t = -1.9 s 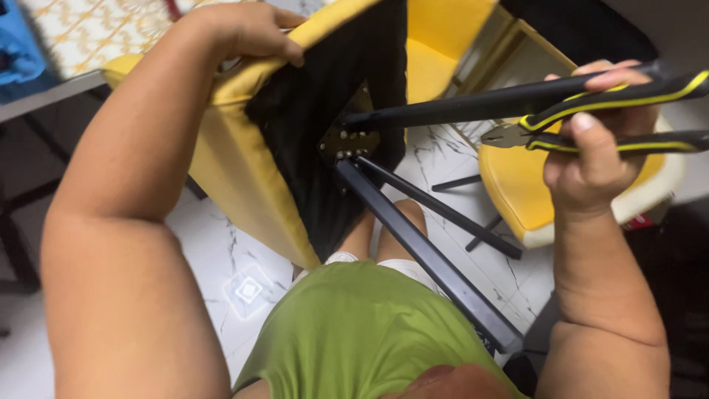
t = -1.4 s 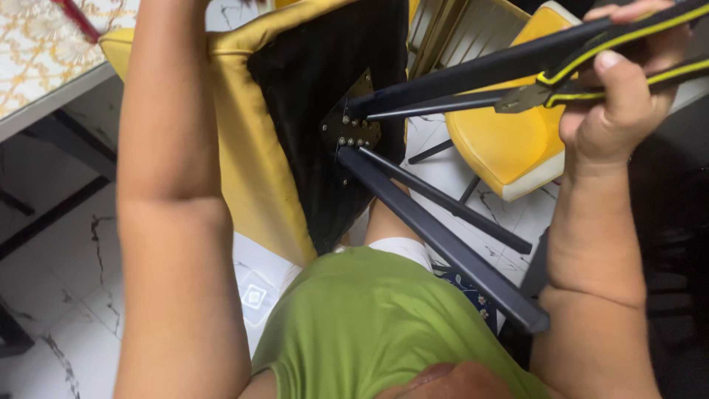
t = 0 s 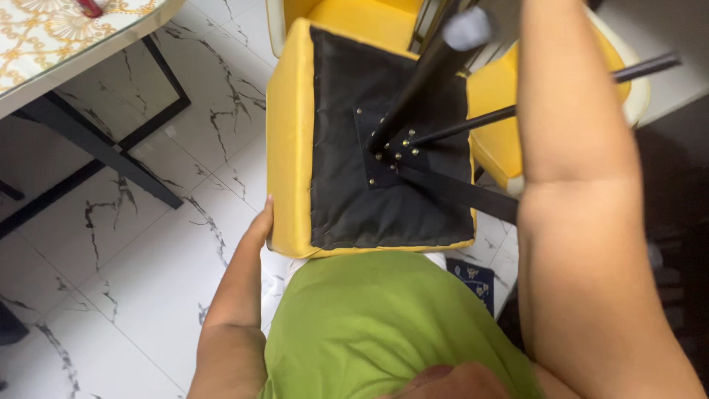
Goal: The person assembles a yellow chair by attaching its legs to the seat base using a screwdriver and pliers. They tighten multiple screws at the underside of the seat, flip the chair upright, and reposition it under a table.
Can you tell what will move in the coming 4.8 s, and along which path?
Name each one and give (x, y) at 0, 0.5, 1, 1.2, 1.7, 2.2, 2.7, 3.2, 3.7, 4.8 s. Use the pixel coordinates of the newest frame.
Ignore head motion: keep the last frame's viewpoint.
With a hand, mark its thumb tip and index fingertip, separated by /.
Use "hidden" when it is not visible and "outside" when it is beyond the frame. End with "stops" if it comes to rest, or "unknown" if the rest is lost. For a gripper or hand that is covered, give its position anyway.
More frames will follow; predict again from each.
yellow chair with black legs: (390, 147) (395, 158) (393, 155) (388, 152) (395, 161) (385, 163) (398, 165) (391, 162) (380, 162) (384, 163)
black and yellow pliers: hidden hidden (470, 54) (439, 232) (448, 217) (442, 204) (462, 153) (466, 146) (432, 139) (427, 144)
left hand: (274, 196)/(285, 207) (368, 119)/(357, 82) (388, 89)/(377, 84) (375, 81)/(365, 85) (335, 97)/(326, 94) (355, 104)/(343, 104) (368, 101)/(358, 100) (330, 114)/(319, 101) (390, 157)/(397, 149) (406, 162)/(406, 153)

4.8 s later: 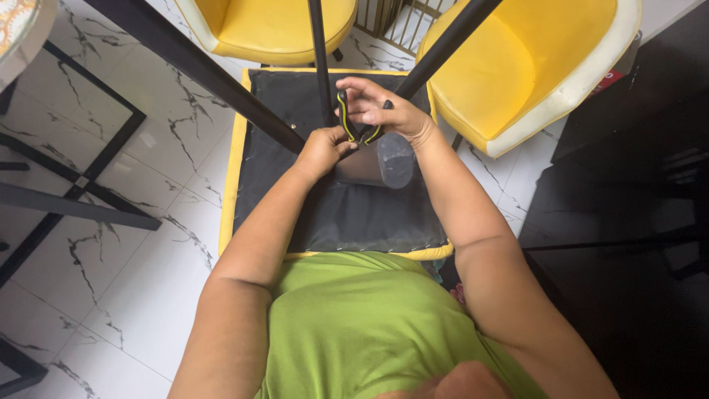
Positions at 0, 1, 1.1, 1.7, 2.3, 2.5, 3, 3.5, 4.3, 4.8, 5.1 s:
black and yellow pliers: (359, 125) (365, 128) (365, 126) (347, 114) (342, 115) (340, 116) (346, 116) (349, 116) (352, 111) (347, 99) (366, 102)
left hand: (355, 147)/(354, 137) (354, 147)/(355, 140) (354, 146)/(354, 141) (343, 135)/(338, 127) (337, 140)/(341, 131) (339, 139)/(339, 131) (340, 134)/(339, 121) (340, 124)/(340, 119) (343, 130)/(347, 119) (345, 128)/(351, 118) (340, 131)/(339, 109)
right hand: (367, 122)/(339, 89) (373, 124)/(361, 96) (373, 123)/(360, 93) (340, 95)/(321, 78) (335, 98)/(316, 78) (333, 102)/(318, 79) (341, 106)/(329, 71) (346, 104)/(336, 67) (351, 113)/(345, 72) (344, 105)/(346, 71) (366, 94)/(359, 53)

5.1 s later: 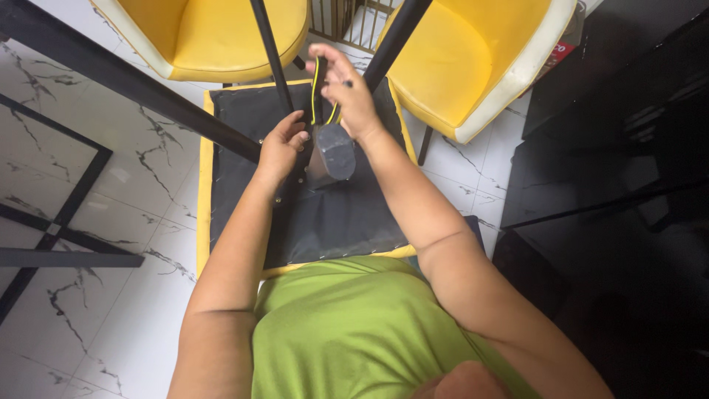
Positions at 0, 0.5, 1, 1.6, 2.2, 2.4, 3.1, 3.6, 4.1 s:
yellow chair with black legs: (305, 164) (303, 163) (302, 159) (305, 161) (304, 161) (302, 158) (319, 157) (321, 162) (316, 164)
black and yellow pliers: (325, 102) (307, 114) (307, 116) (307, 120) (310, 114) (308, 118) (320, 114) (330, 107) (325, 111)
left hand: (307, 134)/(303, 112) (308, 138)/(304, 123) (309, 138)/(305, 126) (310, 139)/(306, 126) (310, 138)/(313, 125) (311, 133)/(311, 117) (324, 114)/(320, 93) (322, 126)/(320, 97) (334, 140)/(334, 102)
right hand: (323, 94)/(310, 53) (313, 106)/(282, 96) (313, 120)/(275, 93) (310, 116)/(278, 101) (307, 119)/(285, 96) (309, 117)/(277, 87) (326, 104)/(301, 63) (329, 98)/(314, 53) (317, 100)/(316, 55)

